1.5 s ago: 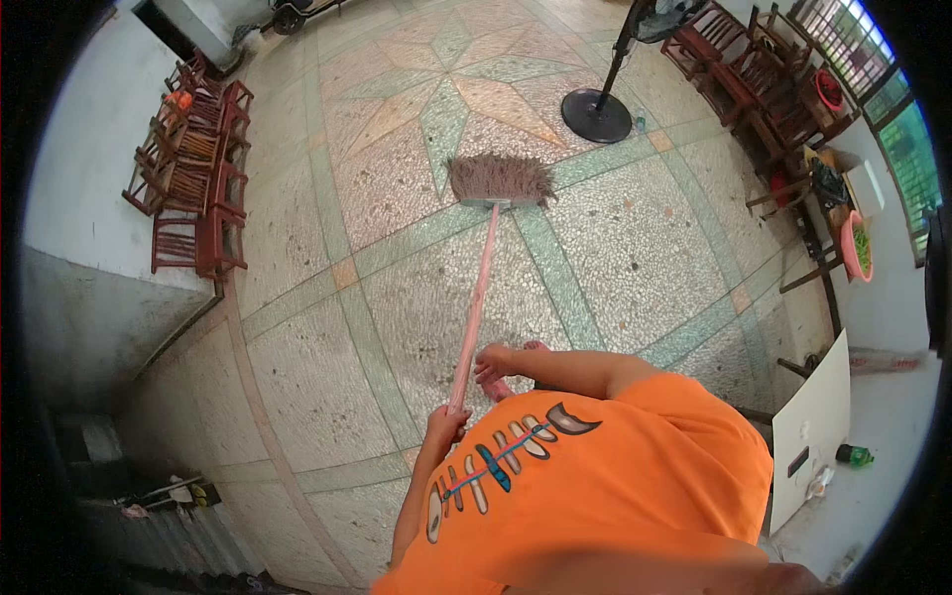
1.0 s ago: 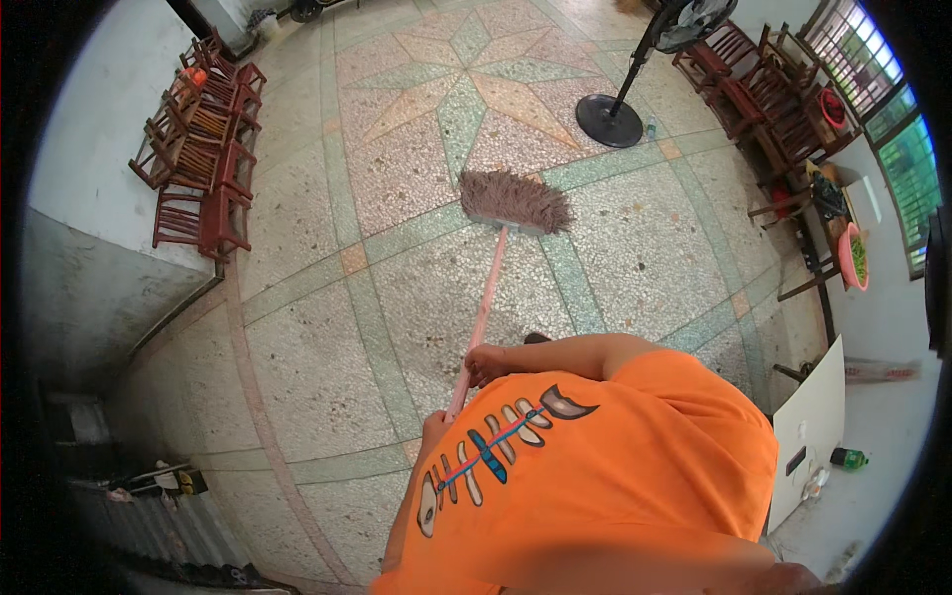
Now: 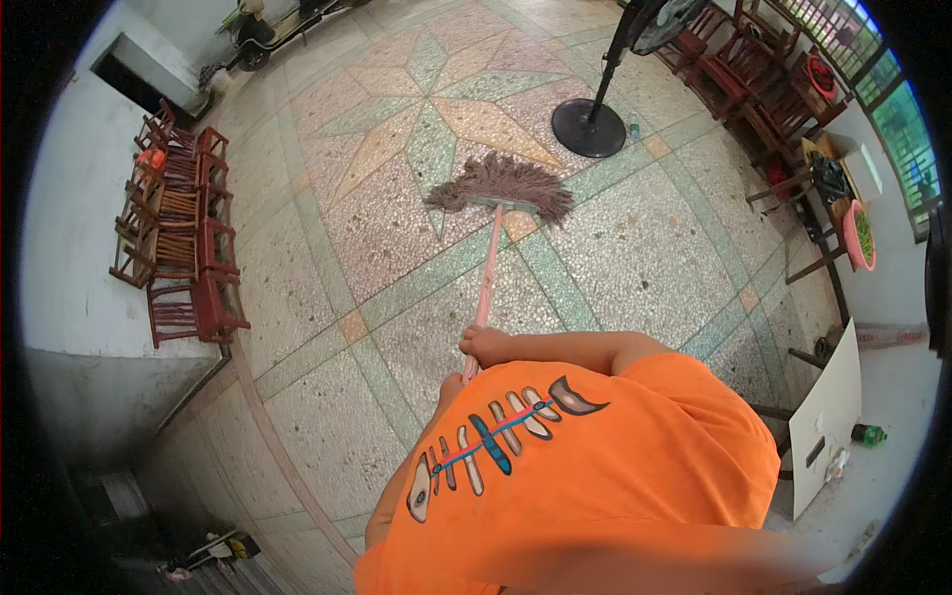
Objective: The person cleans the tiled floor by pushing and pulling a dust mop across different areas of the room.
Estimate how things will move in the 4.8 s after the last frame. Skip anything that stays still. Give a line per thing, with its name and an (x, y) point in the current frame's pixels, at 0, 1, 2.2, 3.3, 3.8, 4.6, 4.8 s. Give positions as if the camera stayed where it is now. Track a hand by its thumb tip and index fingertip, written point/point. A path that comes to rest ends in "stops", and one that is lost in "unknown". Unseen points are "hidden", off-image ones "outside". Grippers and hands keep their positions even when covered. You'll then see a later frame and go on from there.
pink-handled dust mop: (495, 241) (474, 126) (492, 44) outside outside outside outside
left hand: (478, 378)/(467, 385) (456, 224)/(454, 231) (461, 109)/(458, 108) (478, 25)/(479, 27) outside outside outside
right hand: (478, 363)/(471, 353) (458, 226)/(451, 219) (465, 106)/(460, 99) (481, 32)/(476, 25) (507, 30)/(512, 25) (549, 6)/(550, 7) (540, 2)/(541, 3)

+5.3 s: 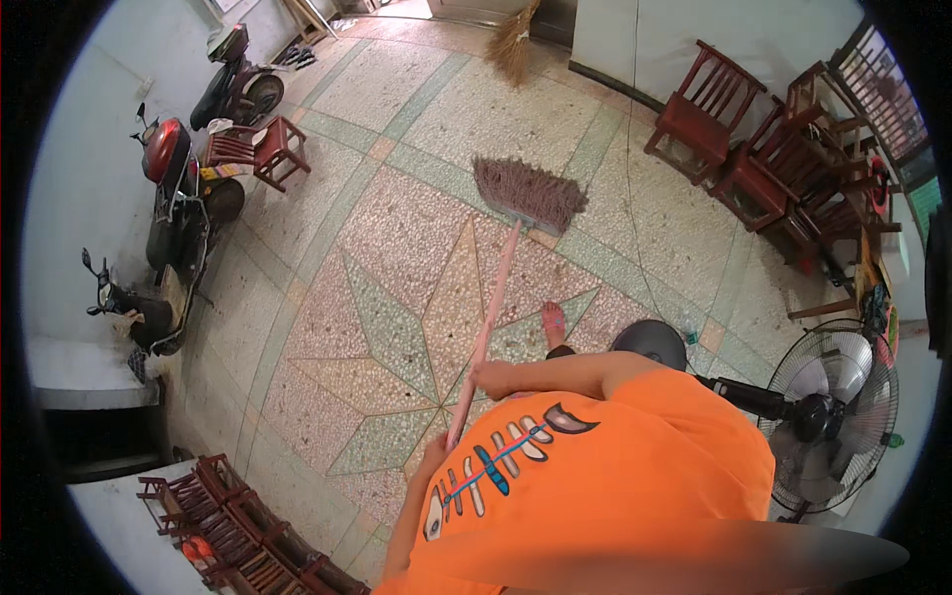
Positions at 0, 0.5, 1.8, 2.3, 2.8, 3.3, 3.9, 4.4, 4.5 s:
pink-handled dust mop: (507, 259) (506, 297) (583, 116) (558, 199) (524, 282) (547, 255) (626, 173) (609, 202) (603, 208)
right hand: (491, 388)/(482, 380) (472, 434)/(463, 430) (563, 310)/(560, 289) (530, 327)/(525, 320) (460, 396)/(456, 392) (472, 350)/(465, 345) (570, 249)/(568, 233) (541, 288)/(536, 272) (533, 295)/(528, 280)

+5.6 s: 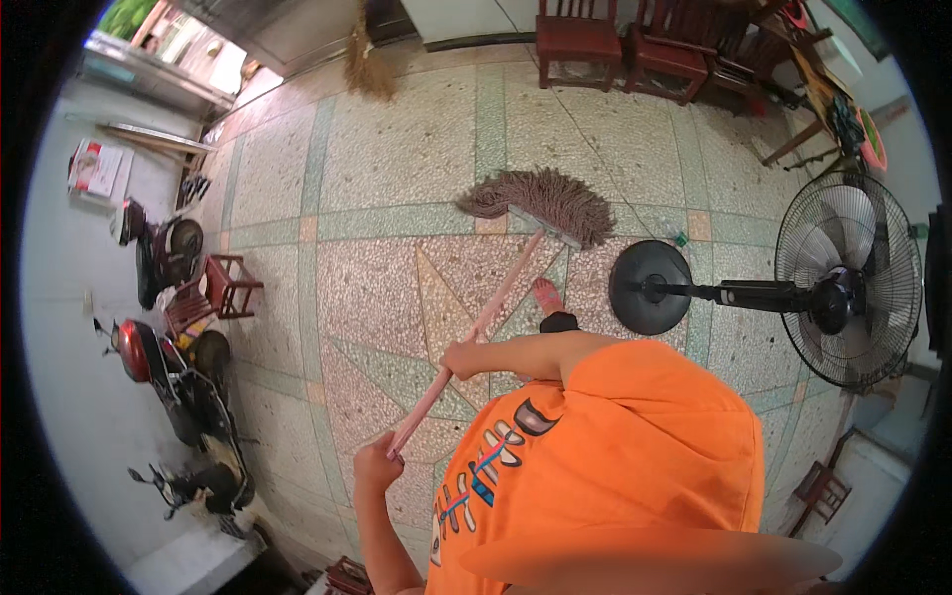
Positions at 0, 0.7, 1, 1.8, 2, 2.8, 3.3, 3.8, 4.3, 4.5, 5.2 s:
pink-handled dust mop: (515, 271) (618, 144) (614, 153) (524, 318) (513, 352) (627, 450) (676, 497) (640, 502) (527, 490) (506, 489) (607, 530)
left hand: (395, 453)/(394, 435) (536, 247)/(536, 237) (514, 283)/(515, 265) (427, 495)/(409, 475) (408, 520)/(389, 504) (503, 553)/(503, 534) (643, 508)/(657, 493) (558, 556)/(564, 555) outside outside (471, 579)/(477, 576)
right hand: (461, 371)/(455, 370) (577, 219)/(576, 198) (560, 243)/(558, 220) (496, 372)/(493, 364) (487, 394)/(484, 385) (549, 433)/(553, 425) (621, 471)/(626, 467) (584, 470)/(587, 465) (481, 469)/(478, 462) (465, 474)/(461, 467) (539, 498)/(543, 489)

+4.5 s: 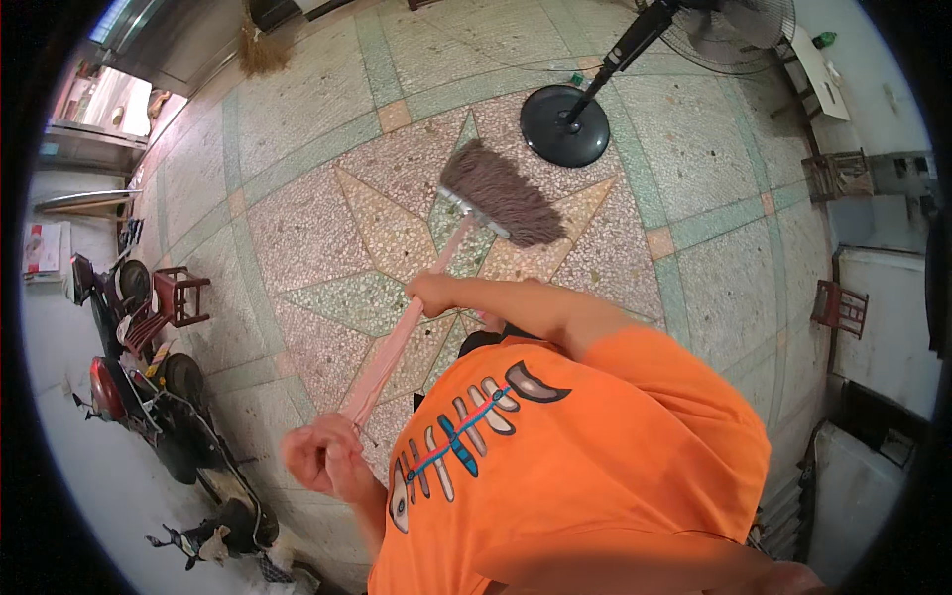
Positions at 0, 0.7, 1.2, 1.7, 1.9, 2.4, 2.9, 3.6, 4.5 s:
pink-handled dust mop: (455, 241) (625, 311) (683, 397) (658, 421) (637, 404) (531, 368) (573, 422) (622, 512) (520, 491)
left hand: (323, 445)/(307, 424) (442, 356)/(446, 342) (646, 378)/(650, 376) (632, 407)/(638, 403) (556, 421)/(566, 413) (333, 494)/(336, 484) (353, 470)/(359, 459) (617, 500)/(621, 497) (400, 546)/(406, 543)
right hand: (425, 307)/(418, 301) (528, 320)/(529, 311) (616, 373)/(621, 366) (596, 386)/(599, 383) (558, 371)/(563, 363) (443, 368)/(441, 360) (476, 406)/(475, 396) (583, 469)/(589, 467) (471, 451)/(474, 445)

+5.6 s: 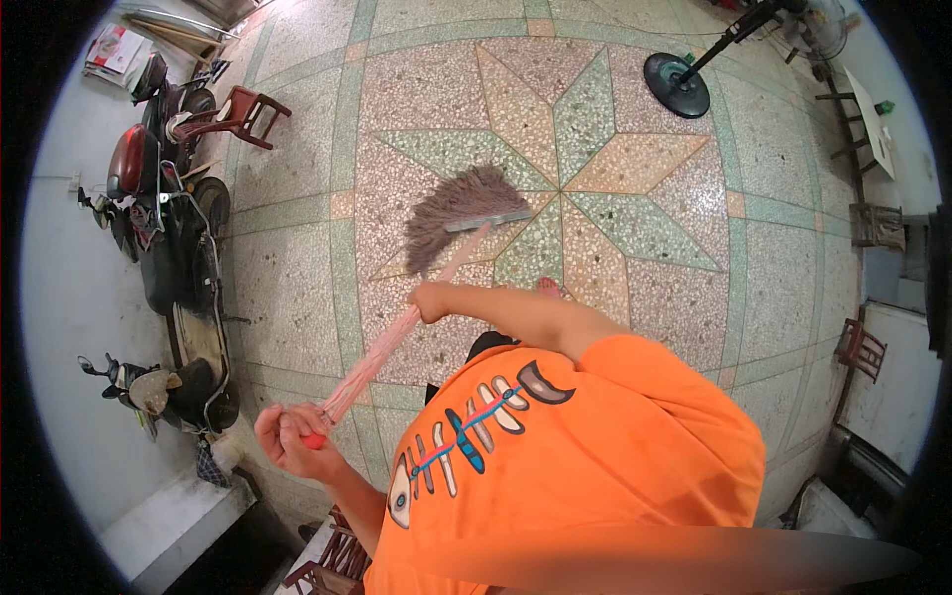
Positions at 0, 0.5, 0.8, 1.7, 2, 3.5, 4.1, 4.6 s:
pink-handled dust mop: (466, 250) (627, 265) (679, 293) (468, 342) (391, 396) (658, 348) (604, 410) (486, 489)
left hand: (287, 423)/(278, 409) (438, 291)/(447, 281) (621, 262)/(626, 256) (407, 498)/(412, 495) (415, 552)/(411, 550) (542, 423)/(544, 417) (492, 523)/(492, 518) outside
right hand: (428, 315)/(422, 310) (551, 294)/(552, 287) (628, 296)/(635, 296) (475, 355)/(472, 350) (432, 408)/(426, 404) (607, 348)/(607, 344) (558, 401)/(559, 398) (480, 494)/(474, 492)

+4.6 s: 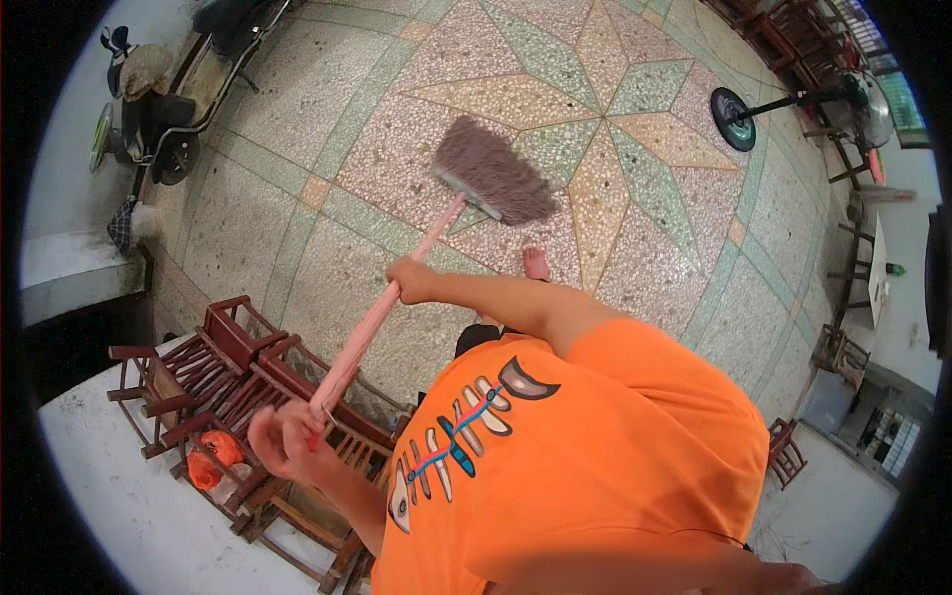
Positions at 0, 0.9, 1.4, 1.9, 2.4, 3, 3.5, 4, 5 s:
pink-handled dust mop: (445, 222) (623, 297) (700, 396) (686, 428) (704, 417) (776, 405) (809, 351) (791, 354) (741, 425)
left hand: (288, 418)/(272, 404) (415, 371)/(414, 344) (712, 327)/(720, 323) (761, 356)/(762, 359) (791, 355)/(790, 358) (840, 371)/(838, 370) (851, 328)/(849, 329) (842, 276)/(841, 279) (816, 391)/(814, 393)
right hand: (402, 290)/(396, 284) (516, 311)/(510, 302) (640, 339)/(643, 337) (653, 364)/(656, 363) (671, 355)/(674, 359) (746, 355)/(752, 362) (773, 301)/(779, 302) (764, 301)/(765, 299) (720, 379)/(720, 382)

